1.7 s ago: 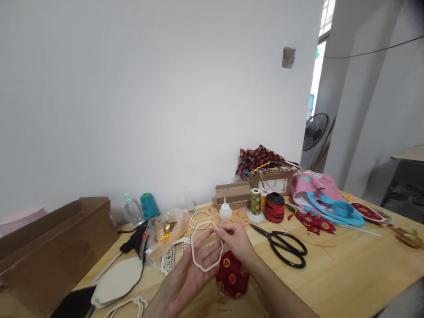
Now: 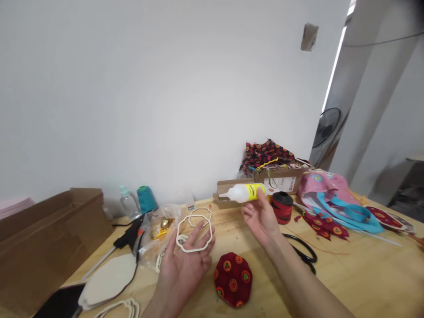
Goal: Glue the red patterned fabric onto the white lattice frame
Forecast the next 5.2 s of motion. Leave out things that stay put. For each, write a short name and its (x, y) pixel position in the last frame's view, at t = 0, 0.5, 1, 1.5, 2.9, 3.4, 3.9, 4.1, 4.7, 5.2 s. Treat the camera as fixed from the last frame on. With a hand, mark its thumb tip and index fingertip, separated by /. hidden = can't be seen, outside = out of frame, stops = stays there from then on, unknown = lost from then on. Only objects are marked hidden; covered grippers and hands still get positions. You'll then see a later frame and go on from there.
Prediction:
white scalloped outline frame: (194, 233) (198, 237) (208, 244) (211, 247) (199, 255) stops
glue bottle with yellow label: (245, 193) (238, 200) (241, 206) (243, 204) (222, 219) (216, 223) (218, 221) (220, 219) (215, 225) (217, 222)
left hand: (184, 229)/(202, 220) (186, 232)/(205, 223) (194, 237)/(213, 225) (195, 237)/(215, 227) (200, 243)/(197, 232) (189, 239)/(189, 238) (183, 236)/(185, 240) (186, 239)/(188, 243) (189, 240)/(191, 238) (186, 238)/(187, 239)
right hand: (253, 190)/(251, 192) (237, 201)/(237, 200) (229, 210)/(234, 203) (234, 204)/(241, 199) (226, 205)/(221, 214) (219, 213)/(214, 218) (216, 217)/(216, 219) (223, 209)/(216, 216) (218, 213)/(212, 219) (218, 215)/(215, 218)

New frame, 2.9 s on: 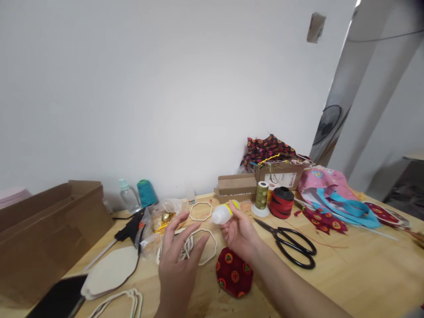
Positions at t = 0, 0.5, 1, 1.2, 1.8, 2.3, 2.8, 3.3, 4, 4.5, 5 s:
glue bottle with yellow label: (225, 212) (219, 216) (221, 214) (223, 212) (217, 218) (220, 215) (224, 212) (212, 226) (218, 219) (219, 217) (239, 202)
left hand: (202, 235)/(199, 225) (191, 231)/(191, 230) (185, 229)/(188, 233) (188, 231)/(191, 235) (191, 232)/(193, 230) (188, 231)/(189, 231) (184, 234)/(189, 236) (200, 234)/(208, 230) (182, 230)/(183, 233) (189, 225)/(195, 221) (171, 223)/(175, 247)
right hand: (228, 199)/(223, 208) (221, 206)/(216, 211) (219, 210)/(218, 212) (225, 203)/(218, 210) (220, 207)/(214, 213) (220, 208)/(218, 211) (228, 202)/(220, 210) (215, 211)/(207, 220) (222, 207)/(214, 216) (224, 207)/(216, 215) (245, 195)/(237, 198)

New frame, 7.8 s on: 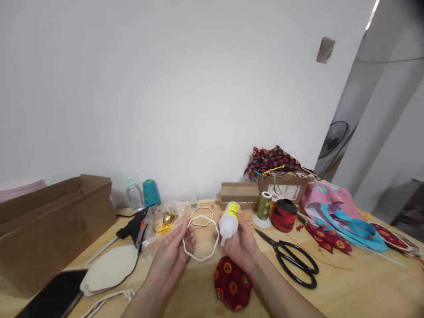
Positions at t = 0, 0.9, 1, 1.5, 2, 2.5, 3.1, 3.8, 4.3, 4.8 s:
white scalloped outline frame: (201, 238) (207, 243) (210, 246) (212, 246) (207, 248) (203, 240) (211, 244) (215, 248) stops
glue bottle with yellow label: (229, 221) (229, 219) (227, 221) (224, 223) (222, 225) (244, 205) (250, 206) (249, 207) stops
left hand: (188, 227)/(190, 221) (195, 229)/(220, 228) (192, 229)/(218, 228) (190, 231)/(217, 229) (197, 234)/(214, 229) (194, 225)/(214, 224) (198, 229)/(219, 226) (204, 233)/(222, 228) stops
right hand: (237, 208)/(224, 214) (233, 209)/(225, 214) (231, 210)/(224, 216) (227, 214)/(223, 220) (222, 219)/(220, 221) (243, 202)/(242, 200) (239, 208)/(245, 203) (237, 210)/(244, 204) stops

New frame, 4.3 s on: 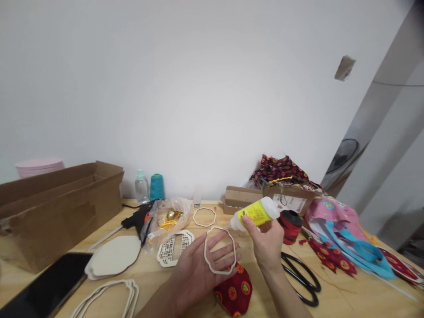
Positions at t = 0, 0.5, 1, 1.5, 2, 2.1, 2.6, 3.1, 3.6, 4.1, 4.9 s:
right hand: (244, 215)/(251, 210) (244, 215)/(251, 212) (244, 214)/(252, 211) (244, 215)/(252, 211) (244, 216)/(252, 212) (245, 215)/(252, 211) (243, 217)/(249, 214) (239, 220)/(247, 216) (242, 216)/(249, 212) (240, 218)/(246, 215) (238, 222)/(245, 217)

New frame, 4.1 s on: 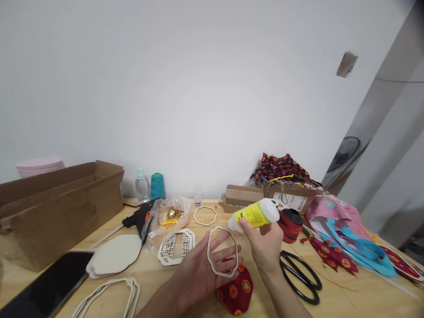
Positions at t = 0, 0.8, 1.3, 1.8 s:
glue bottle with yellow label: (254, 216) (253, 219) (263, 219) (258, 224)
right hand: (241, 217)/(246, 214) (239, 221)/(246, 216) (248, 220)/(255, 207) (239, 224)/(250, 208)

